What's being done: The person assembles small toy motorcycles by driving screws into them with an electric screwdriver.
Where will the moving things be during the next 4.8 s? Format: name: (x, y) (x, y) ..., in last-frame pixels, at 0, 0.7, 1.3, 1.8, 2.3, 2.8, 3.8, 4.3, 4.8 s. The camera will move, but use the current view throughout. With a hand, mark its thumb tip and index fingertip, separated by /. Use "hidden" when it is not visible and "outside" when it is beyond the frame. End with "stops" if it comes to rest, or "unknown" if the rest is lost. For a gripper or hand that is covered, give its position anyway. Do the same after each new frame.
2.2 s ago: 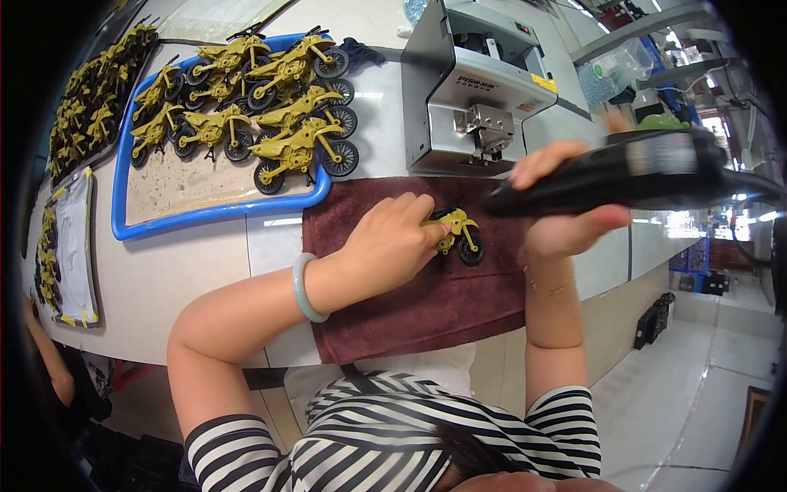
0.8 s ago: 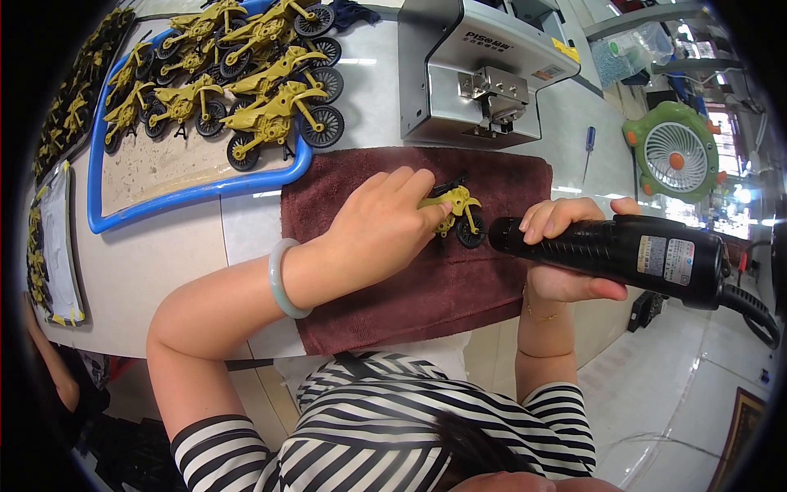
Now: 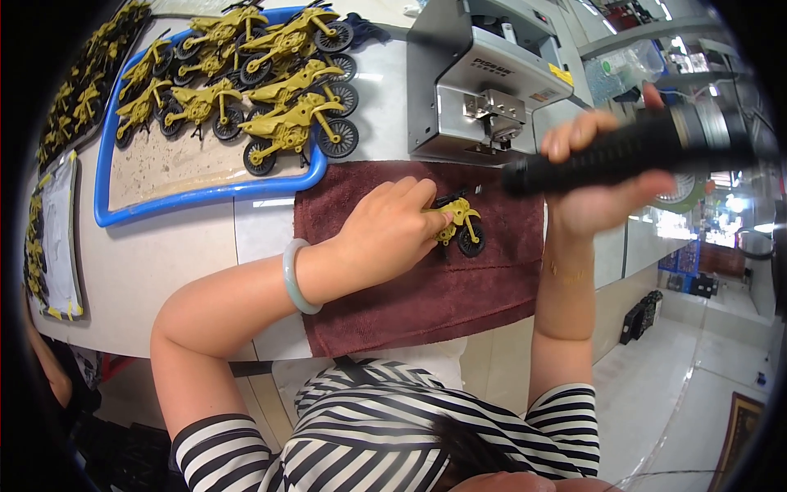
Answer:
black electric screwdriver: (627, 150) (577, 259) (639, 116) (599, 245) (552, 269) (647, 249) (570, 167) (542, 140) (613, 261)
left hand: (427, 239)/(444, 219) (430, 243)/(444, 224) (438, 242)/(453, 213) (417, 242)/(449, 211) (421, 244)/(451, 211) (425, 246)/(451, 212) (434, 280)/(443, 247) (432, 280)/(441, 245) (429, 275)/(446, 247)
right hand: (684, 213)/(638, 86) (586, 341)/(580, 197) (688, 170)/(658, 65) (641, 333)/(634, 154) (571, 340)/(547, 188) (684, 340)/(713, 176) (612, 231)/(563, 87) (567, 201)/(501, 90) (617, 304)/(621, 184)

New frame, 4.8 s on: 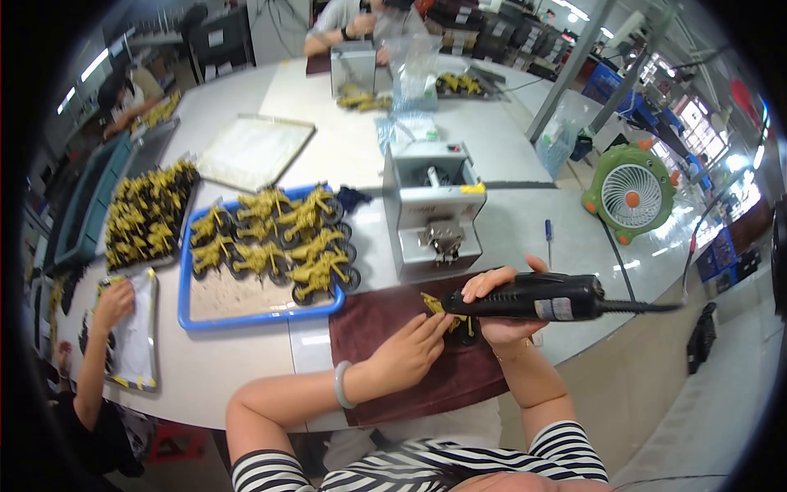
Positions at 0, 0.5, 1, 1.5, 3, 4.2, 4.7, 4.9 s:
black electric screwdriver: (529, 298) (527, 247) (536, 258) (545, 265) (551, 261) (486, 236) (482, 269) (479, 265)
yellow toy motorcycle: (448, 317) (444, 310) (246, 456) hidden hidden hidden hidden hidden
yellow toy motorcycle: (211, 255) (211, 255) (211, 255) (216, 248) (294, 338) (431, 324) stops
left hand: (430, 358)/(439, 336) (422, 324)/(430, 302) (242, 468)/(231, 449) (206, 270)/(204, 249) (275, 349)/(283, 332) (418, 342)/(426, 320) stops
right hand: (542, 326)/(520, 243) (558, 273)/(515, 208) (556, 269)/(538, 226) (542, 269)/(544, 233) (556, 268)/(552, 224) (501, 255)/(489, 179) (479, 303)/(470, 231) (473, 296)/(462, 245)

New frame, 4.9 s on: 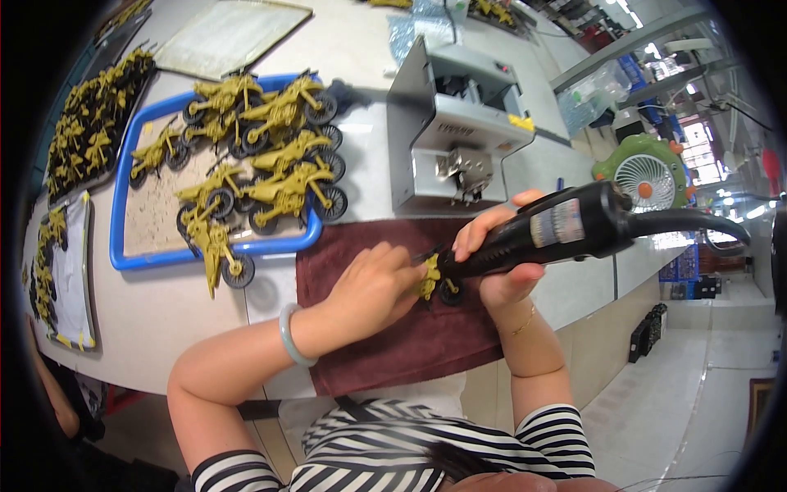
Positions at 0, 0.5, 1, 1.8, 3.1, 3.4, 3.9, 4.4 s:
black electric screwdriver: (539, 234) (631, 206) (587, 140) (582, 142) (560, 301) (612, 200) (585, 212) (538, 304)
right hand: (537, 280)/(509, 194) (668, 261)/(651, 152) (620, 161)/(587, 89) (632, 170)/(576, 77) (576, 362)/(572, 247) (682, 275)/(665, 140) (649, 264)/(607, 142) (568, 372)/(566, 236)

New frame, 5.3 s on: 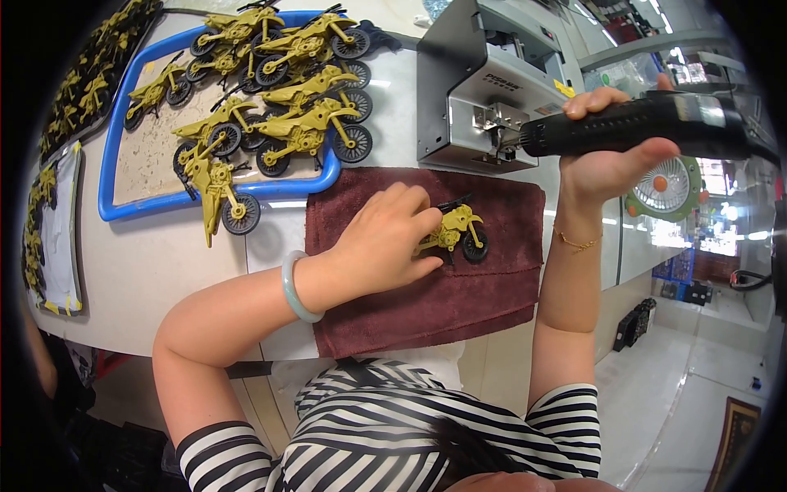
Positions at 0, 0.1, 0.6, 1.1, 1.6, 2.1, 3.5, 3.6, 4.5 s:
black electric screwdriver: (633, 127) (632, 122) (568, 286) (535, 273) (638, 257) (622, 128) (601, 295) (619, 273) (593, 222)
left hand: (426, 254)/(433, 227) (422, 256)/(430, 224) (412, 258)/(429, 228) (407, 254)/(431, 226) (416, 258)/(432, 231) (419, 280)/(437, 243) (422, 269)/(437, 247) (417, 259)/(439, 236) (181, 236)/(186, 198)
right hand: (683, 164)/(648, 70) (684, 156)/(645, 69) (600, 376)/(623, 199) (532, 302)/(542, 218) (689, 341)/(706, 201) (686, 168)/(639, 72) (576, 351)/(602, 209) (608, 317)/(618, 206) (615, 246)/(599, 180)

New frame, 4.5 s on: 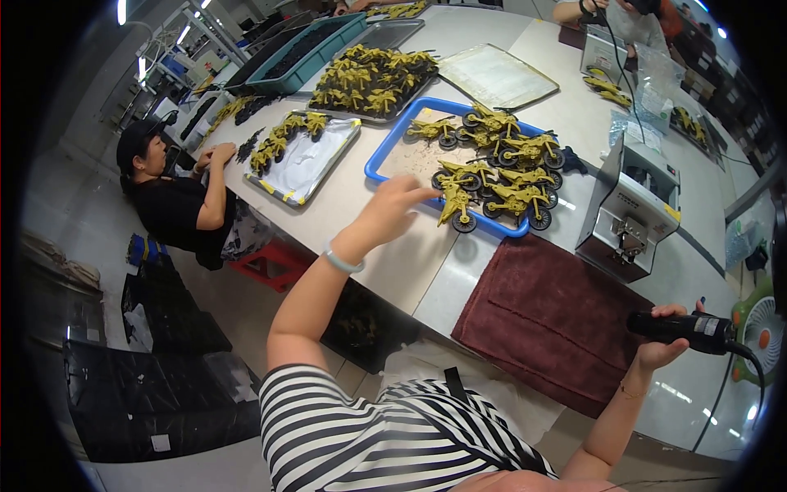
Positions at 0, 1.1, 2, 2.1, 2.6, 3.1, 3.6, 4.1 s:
black electric screwdriver: (680, 330) (687, 327) (693, 222) (692, 216) (656, 277) (642, 270) (707, 251) (680, 291)
yellow toy motorcycle: (454, 200) (582, 322) (570, 300) (570, 301) (572, 297) (571, 296) (570, 299) hidden
left hand: (416, 217)/(434, 198) (573, 326)/(589, 327) (550, 320)/(570, 302) stops
right hand: (688, 347)/(695, 299) (702, 344)/(702, 300) (702, 231)/(706, 184) (703, 229)/(705, 180) (668, 308)/(679, 229) (641, 307)/(646, 238) (736, 295)/(744, 206) (701, 324)/(712, 240)

